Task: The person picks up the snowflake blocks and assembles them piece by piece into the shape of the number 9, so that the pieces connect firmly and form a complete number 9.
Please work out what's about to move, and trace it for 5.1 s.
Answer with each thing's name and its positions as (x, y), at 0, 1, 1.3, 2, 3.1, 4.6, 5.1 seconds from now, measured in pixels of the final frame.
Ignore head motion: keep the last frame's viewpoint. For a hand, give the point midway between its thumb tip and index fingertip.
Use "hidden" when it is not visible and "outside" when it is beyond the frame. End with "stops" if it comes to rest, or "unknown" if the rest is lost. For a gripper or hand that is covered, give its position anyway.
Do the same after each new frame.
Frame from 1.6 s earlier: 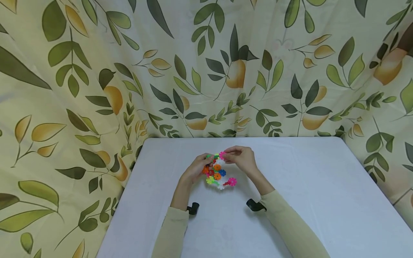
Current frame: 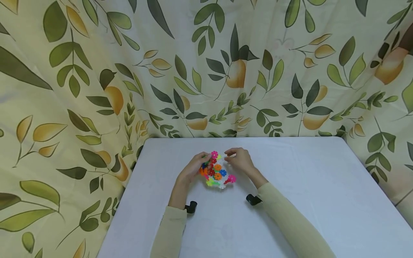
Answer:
pink snowflake block: (214, 155) (212, 156) (212, 156) (213, 156) (214, 158) hidden (204, 156)
orange snowflake block: (217, 167) (217, 167) (217, 167) (217, 167) (217, 167) (219, 166) (219, 159)
right hand: (232, 155) (232, 157) (232, 155) (229, 156) (228, 158) (226, 164) (228, 159)

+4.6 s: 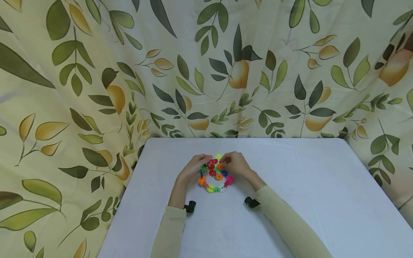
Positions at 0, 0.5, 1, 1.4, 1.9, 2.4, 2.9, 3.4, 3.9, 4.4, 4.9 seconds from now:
pink snowflake block: hidden (206, 156) (206, 157) (208, 158) (208, 159) (205, 158) (203, 160) (205, 167) stops
orange snowflake block: (220, 166) (221, 159) (220, 158) (219, 159) (219, 160) (217, 159) (214, 159) stops
orange snowflake block: (219, 177) (219, 177) (219, 177) (219, 177) (219, 177) (219, 177) (219, 177) (219, 177) (220, 173) (221, 166) (220, 161)
right hand: (228, 165) (230, 159) (230, 158) (229, 159) (229, 160) (231, 159) (226, 174) (226, 174) (226, 173) (226, 166) (229, 161)

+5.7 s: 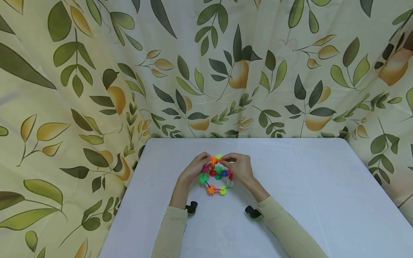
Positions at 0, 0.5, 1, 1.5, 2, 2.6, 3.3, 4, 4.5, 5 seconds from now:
orange snowflake block: (214, 160) (215, 161) (211, 157) (210, 157) (207, 158) (208, 158) (210, 159) (210, 159) (205, 160) hidden
blue snowflake block: (225, 173) (225, 173) (225, 173) (224, 172) (223, 165) (222, 160) (221, 161) (221, 158) (215, 157) (215, 158)
right hand: (227, 161) (228, 161) (229, 163) (231, 173) (230, 166) (230, 157) (229, 157) (230, 152) (228, 160) (228, 164)

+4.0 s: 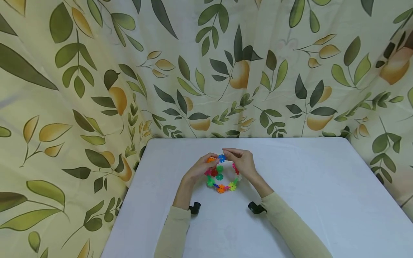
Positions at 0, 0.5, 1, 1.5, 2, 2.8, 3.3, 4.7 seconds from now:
orange snowflake block: (211, 159) (206, 160) hidden hidden hidden (206, 166) stops
blue snowflake block: (222, 158) (216, 157) stops
right hand: (231, 152) (229, 160) (229, 164) (230, 163) (230, 162) stops

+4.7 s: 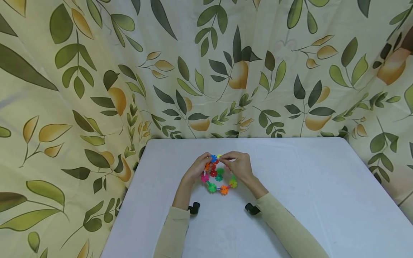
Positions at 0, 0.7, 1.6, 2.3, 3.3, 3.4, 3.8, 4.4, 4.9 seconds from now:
blue snowflake block: (214, 159) (215, 160) (209, 161) (206, 159) stops
white snowflake block: (219, 159) (219, 160) (214, 159) (211, 159) (210, 159) (210, 159) (210, 158) (211, 159) hidden
red snowflake block: (214, 166) (214, 166) (214, 165) (215, 163) (217, 158) stops
right hand: (227, 160) (226, 161) (223, 167) (222, 164) (226, 156) stops

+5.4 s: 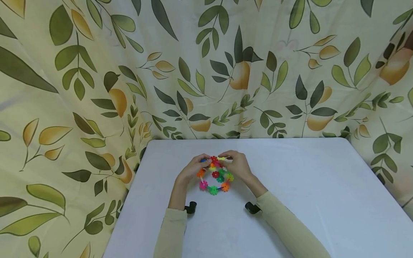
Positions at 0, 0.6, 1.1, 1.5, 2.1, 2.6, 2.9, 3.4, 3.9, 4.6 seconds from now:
blue snowflake block: (203, 161) (204, 166) (204, 167) (204, 167) (205, 168) (207, 169) (208, 169) (206, 168) stops
red snowflake block: (216, 174) (215, 173) (218, 167) (218, 159) (218, 160) stops
right hand: (226, 159) (222, 175) (223, 168) (228, 159) (227, 161) (226, 161) (226, 160) (226, 164) (230, 161) (231, 157)

